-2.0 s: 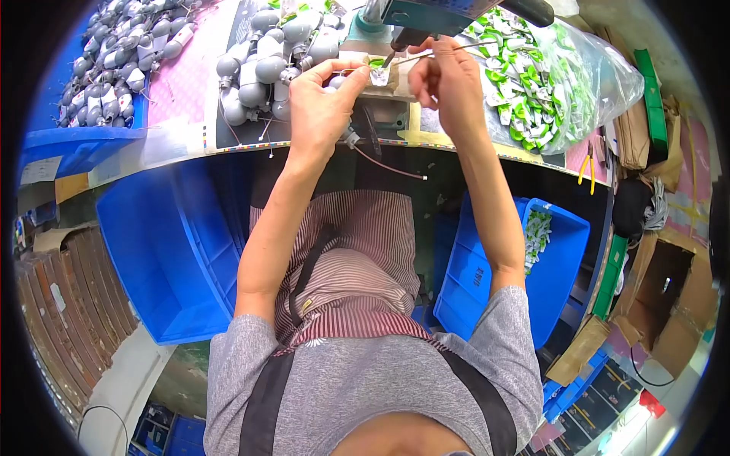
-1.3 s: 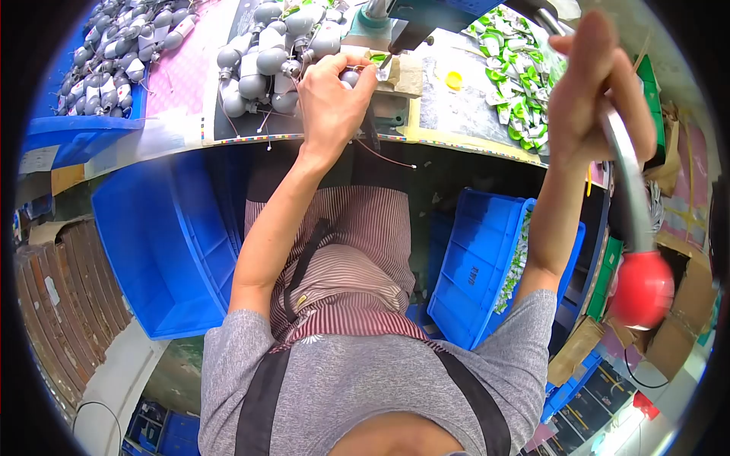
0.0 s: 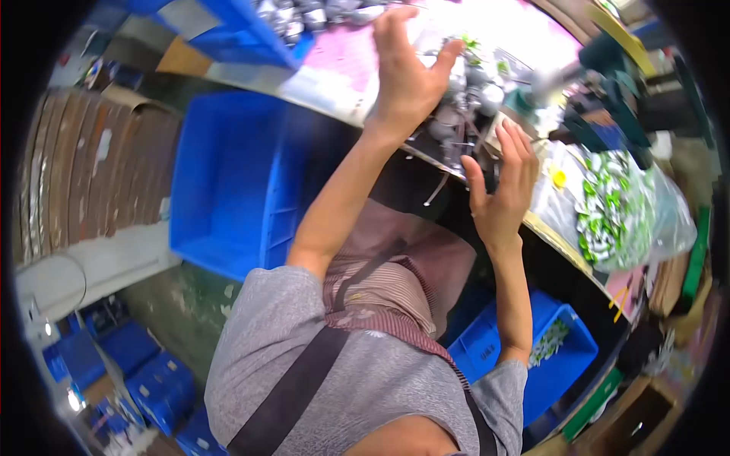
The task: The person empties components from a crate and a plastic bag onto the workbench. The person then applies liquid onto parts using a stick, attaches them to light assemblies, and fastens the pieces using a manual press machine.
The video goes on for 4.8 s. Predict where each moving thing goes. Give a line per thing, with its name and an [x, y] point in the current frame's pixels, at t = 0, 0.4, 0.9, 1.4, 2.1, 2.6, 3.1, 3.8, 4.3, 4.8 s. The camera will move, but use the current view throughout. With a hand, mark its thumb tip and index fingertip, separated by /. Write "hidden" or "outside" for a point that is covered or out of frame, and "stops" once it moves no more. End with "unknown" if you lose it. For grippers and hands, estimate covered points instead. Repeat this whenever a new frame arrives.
empty blue plastic crate: [237, 182] [236, 182] [245, 180] [240, 173] [249, 188] [247, 187] [265, 184] [277, 188] stops
gray light assembly with wires: hidden hidden hidden hidden hidden hidden hidden hidden [362, 11] [442, 120]
left hand: [460, 47]/[419, 13] [283, 175]/[270, 167] [295, 183]/[287, 176] [360, 160]/[360, 149] [342, 178]/[340, 174] [351, 173]/[349, 165] [333, 185]/[328, 177] [267, 39]/[225, 36] [377, 11]/[365, 7] [462, 95]/[468, 99]
right hand: [468, 155]/[502, 127] [435, 130]/[465, 105] [436, 127]/[461, 104] [438, 125]/[465, 100] [436, 123]/[464, 100] [447, 125]/[468, 106] [456, 127]/[476, 109] [455, 127]/[480, 106] [564, 196]/[570, 188] [588, 206]/[591, 199]

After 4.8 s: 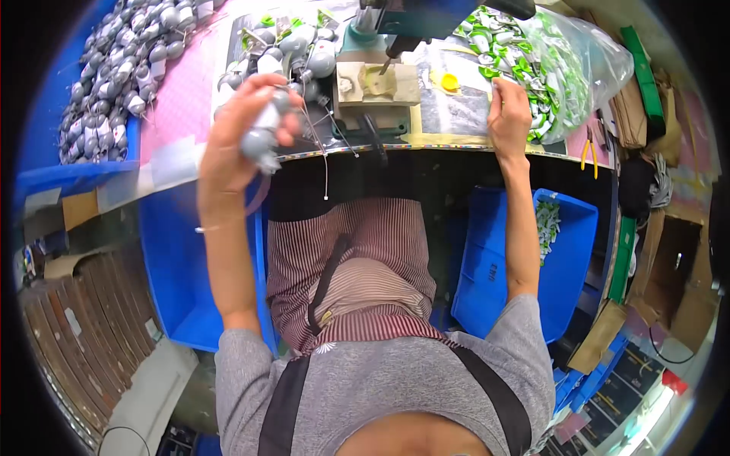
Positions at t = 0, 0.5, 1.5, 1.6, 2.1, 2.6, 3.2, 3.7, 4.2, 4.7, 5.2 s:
thin wooden stick: hidden hidden [440, 168] [436, 166] [436, 174] [440, 167] [445, 152] [411, 94] [410, 92] [420, 94] [419, 93]
gray light assembly with wires: [266, 125] [306, 160] [377, 178] [375, 178] [374, 180] [378, 179] [370, 168] [326, 144] [331, 126] stops
left hand: [266, 87]/[279, 84] [318, 114]/[320, 113] [365, 446]/[367, 452] [400, 420]/[397, 431] [389, 442]/[432, 436] outside/[472, 422] [402, 167]/[393, 141] [349, 106]/[349, 109] [356, 91]/[356, 93] stops
right hand: [495, 91]/[495, 82] [381, 95]/[384, 86] [417, 138]/[410, 159] [416, 140]/[408, 161] [413, 142]/[401, 161] [418, 135]/[407, 155] [405, 117]/[402, 123] [383, 80]/[385, 73] [384, 80]/[381, 68] [385, 82]/[388, 72] [385, 80]/[390, 75]

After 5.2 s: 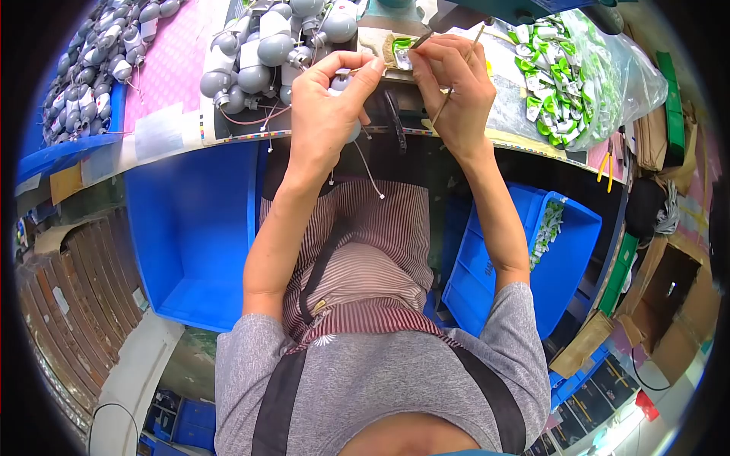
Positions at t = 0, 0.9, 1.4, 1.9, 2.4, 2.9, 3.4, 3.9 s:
thin wooden stick: [456, 78] [455, 80] [457, 79] [456, 81] [456, 81] [455, 82] [524, 93] [536, 66]
left hand: [381, 63]/[378, 67] [382, 67]/[377, 69] [382, 68]/[378, 69] [377, 66]/[377, 73] [379, 66]/[377, 71] [381, 68]/[378, 70] [388, 73]/[381, 71] [392, 79]/[384, 78]
right hand: [417, 56]/[424, 51] [417, 55]/[421, 45] [416, 57]/[418, 49] [410, 54]/[419, 51] [422, 55]/[420, 45] [419, 56]/[423, 48] [519, 55]/[497, 47] [508, 51]/[500, 66]

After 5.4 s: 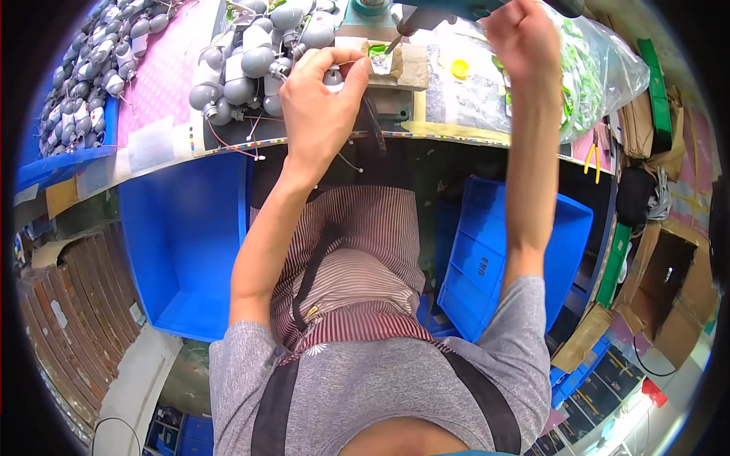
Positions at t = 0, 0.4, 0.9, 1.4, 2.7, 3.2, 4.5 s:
press lever with red knob: hidden [632, 23] [549, 140] hidden hidden hidden hidden
thin wooden stick: [513, 16] [538, 52] [577, 139] hidden [520, 62] [422, 88] [456, 46]
gray light assembly with wires: [332, 84] [339, 77] [343, 75] [347, 71] hidden hidden hidden
gray light assembly with wires: hidden hidden hidden hidden hidden [117, 68] [325, 85]
left hand: [366, 62]/[356, 56] [370, 57]/[358, 54] [370, 54]/[360, 53] [376, 57]/[366, 51] [119, 68]/[118, 67] [111, 70]/[129, 51] [360, 66]/[353, 63]

